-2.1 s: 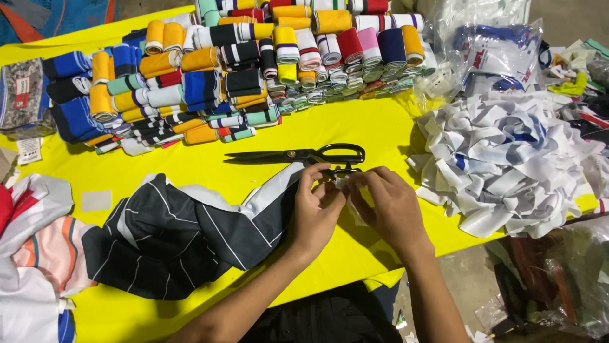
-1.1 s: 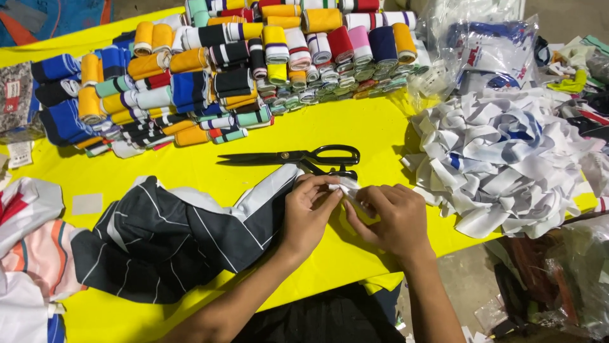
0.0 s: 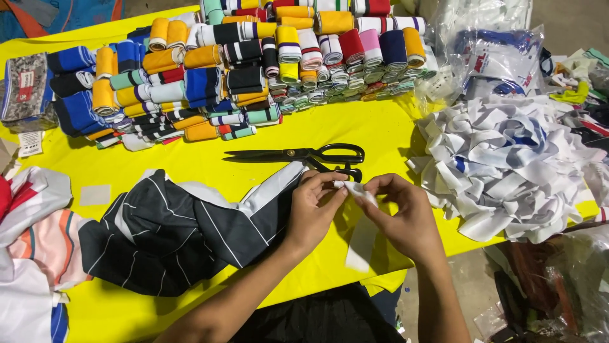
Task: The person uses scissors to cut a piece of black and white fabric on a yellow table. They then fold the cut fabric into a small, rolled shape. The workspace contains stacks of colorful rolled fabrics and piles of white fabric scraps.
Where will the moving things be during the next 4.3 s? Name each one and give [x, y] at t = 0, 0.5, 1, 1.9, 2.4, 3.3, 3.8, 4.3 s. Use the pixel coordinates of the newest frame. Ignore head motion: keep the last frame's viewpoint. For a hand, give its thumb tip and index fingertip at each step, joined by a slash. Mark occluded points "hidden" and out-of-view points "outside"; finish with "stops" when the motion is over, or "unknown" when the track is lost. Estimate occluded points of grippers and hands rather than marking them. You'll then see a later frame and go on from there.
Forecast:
white fabric strip: [363, 219] [357, 181] [354, 184] [348, 184] [353, 184] [350, 191] [348, 199] [349, 200]
left hand: [349, 192]/[348, 179] [349, 193]/[348, 172] [348, 196]/[349, 179] [345, 180]/[343, 165] [349, 181]/[345, 160] [339, 174]/[341, 173] [341, 173]/[344, 175] [338, 175]/[345, 170]
right hand: [358, 205]/[364, 191] [369, 184]/[361, 178] [356, 192]/[354, 182] [354, 228]/[343, 204] [351, 229]/[335, 200] [365, 182]/[359, 173] [349, 175]/[349, 180] [348, 172]/[351, 176]

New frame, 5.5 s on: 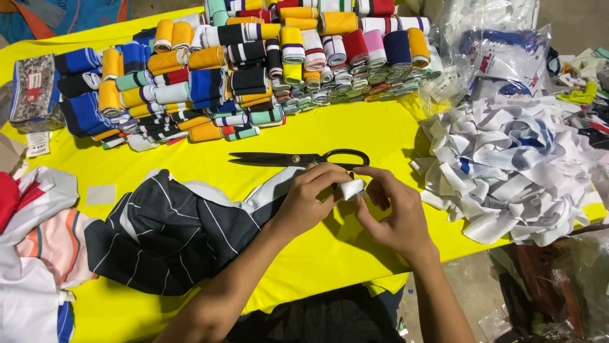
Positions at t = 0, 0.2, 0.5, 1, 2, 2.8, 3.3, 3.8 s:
black scissors: [302, 160] [301, 160] [300, 160] [301, 161] [297, 157] [294, 168] [297, 180] [297, 180]
white fabric strip: [351, 189] [351, 195] [352, 203] [359, 225] [351, 207] [359, 196] [357, 201] [358, 196]
left hand: [344, 187]/[354, 183] [346, 194]/[357, 191] [352, 223]/[354, 190] [341, 211]/[352, 198] [341, 191]/[356, 183] [344, 182]/[360, 170] [357, 203]/[366, 172] [353, 192]/[365, 176]
right hand: [359, 200]/[357, 177] [353, 198]/[352, 191] [355, 209]/[355, 203] [368, 257]/[361, 251] [339, 214]/[345, 219] [363, 204]/[361, 194] [359, 199]/[350, 210] [364, 200]/[365, 205]

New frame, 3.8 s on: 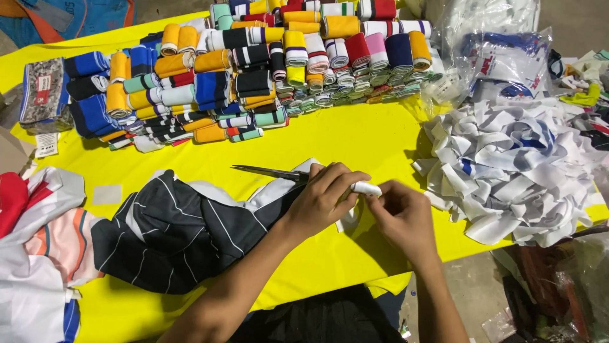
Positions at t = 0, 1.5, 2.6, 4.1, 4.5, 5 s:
white fabric strip: [363, 193] [360, 173] [369, 156] [372, 141] [367, 143] [367, 147]
left hand: [358, 190]/[369, 174] [354, 177]/[358, 161] [361, 181]/[356, 152] [361, 175]/[360, 146] [362, 172]/[355, 150] [359, 169]/[364, 156]
right hand: [369, 198]/[369, 203] [369, 164]/[368, 159] [381, 148]/[394, 138] [368, 144]/[371, 128] [375, 135]/[368, 126] [377, 140]/[372, 132]

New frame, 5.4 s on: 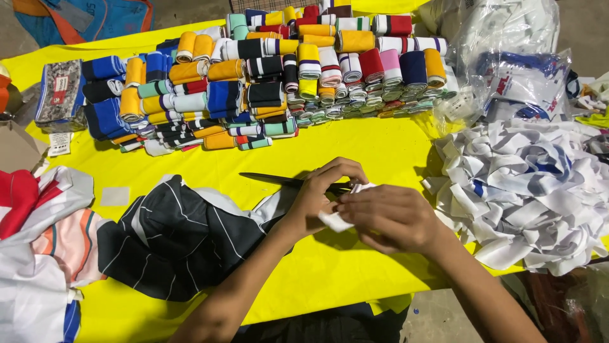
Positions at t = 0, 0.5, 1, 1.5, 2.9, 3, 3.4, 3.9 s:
white fabric strip: [347, 208] [355, 197] [359, 195] [363, 193] [367, 185] [367, 188] [369, 180] [373, 173]
left hand: [359, 200]/[367, 182] [345, 192]/[362, 178] [350, 206]/[364, 187] [355, 191]/[364, 183] [359, 188]/[359, 174] [357, 189]/[359, 174] [366, 192]/[361, 169] [366, 192]/[366, 162]
right hand: [356, 224]/[347, 222] [356, 229]/[351, 224] [356, 222]/[356, 215] [397, 175]/[390, 157] [370, 180]/[363, 174] [370, 181]/[365, 172] [374, 177]/[375, 157] [372, 181]/[375, 151]

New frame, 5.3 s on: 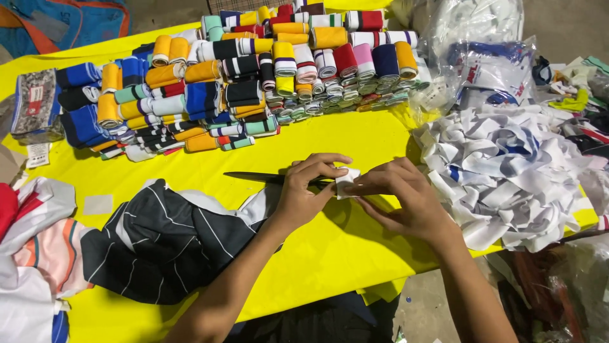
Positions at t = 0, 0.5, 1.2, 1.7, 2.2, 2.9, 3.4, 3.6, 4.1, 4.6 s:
white fabric strip: [347, 182] [349, 180] [353, 167] [350, 170] [348, 173] [341, 191] [342, 191] [342, 191] [341, 182] [344, 175]
left hand: [346, 182]/[351, 175] [346, 180]/[349, 172] [346, 180]/[348, 160] [346, 177]/[350, 156] [345, 180]/[349, 164] [343, 181]/[350, 180] [334, 178]/[347, 181] [333, 179]/[347, 182] [342, 195]/[349, 175] [343, 175]/[349, 167]
right hand: [358, 198]/[354, 184] [359, 197]/[357, 185] [370, 149]/[385, 138] [375, 168]/[401, 161] [356, 197]/[358, 204] [351, 189]/[342, 180] [346, 190]/[340, 181] [347, 191]/[340, 189] [349, 184]/[345, 178] [355, 176]/[357, 172]

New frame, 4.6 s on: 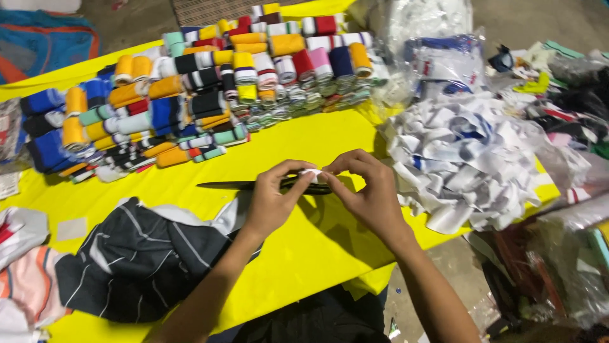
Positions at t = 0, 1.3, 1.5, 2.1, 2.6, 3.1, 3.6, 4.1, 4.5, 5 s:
black scissors: [265, 185] [280, 187] [278, 188] [278, 188] [272, 187] [274, 187] [275, 187] [270, 185] stops
white fabric strip: [313, 175] [328, 181] [327, 181] [328, 180] [326, 179] [327, 178] [328, 177] [319, 178] stops
blue and white fabric strip: hidden [451, 140] [433, 148] [458, 140] [413, 148] [475, 132] stops
white fabric strip: hidden hidden hidden hidden hidden hidden [438, 139] [343, 169] [348, 186] [346, 184]
left hand: [313, 175]/[318, 166] [318, 176]/[320, 175] [319, 178]/[320, 173] [319, 176]/[320, 172] [317, 175]/[318, 170] [317, 175]/[318, 170] [315, 174]/[323, 169] [308, 179]/[323, 169] [324, 183]/[320, 169] [312, 181]/[320, 169]
right hand: [323, 175]/[325, 170] [477, 133]/[469, 135] [447, 133]/[436, 120] [477, 136]/[474, 137] [454, 125]/[449, 121] [404, 166]/[411, 144] [455, 116]/[457, 122] [342, 160]/[343, 179] [342, 159]/[350, 142] [328, 189]/[330, 174]

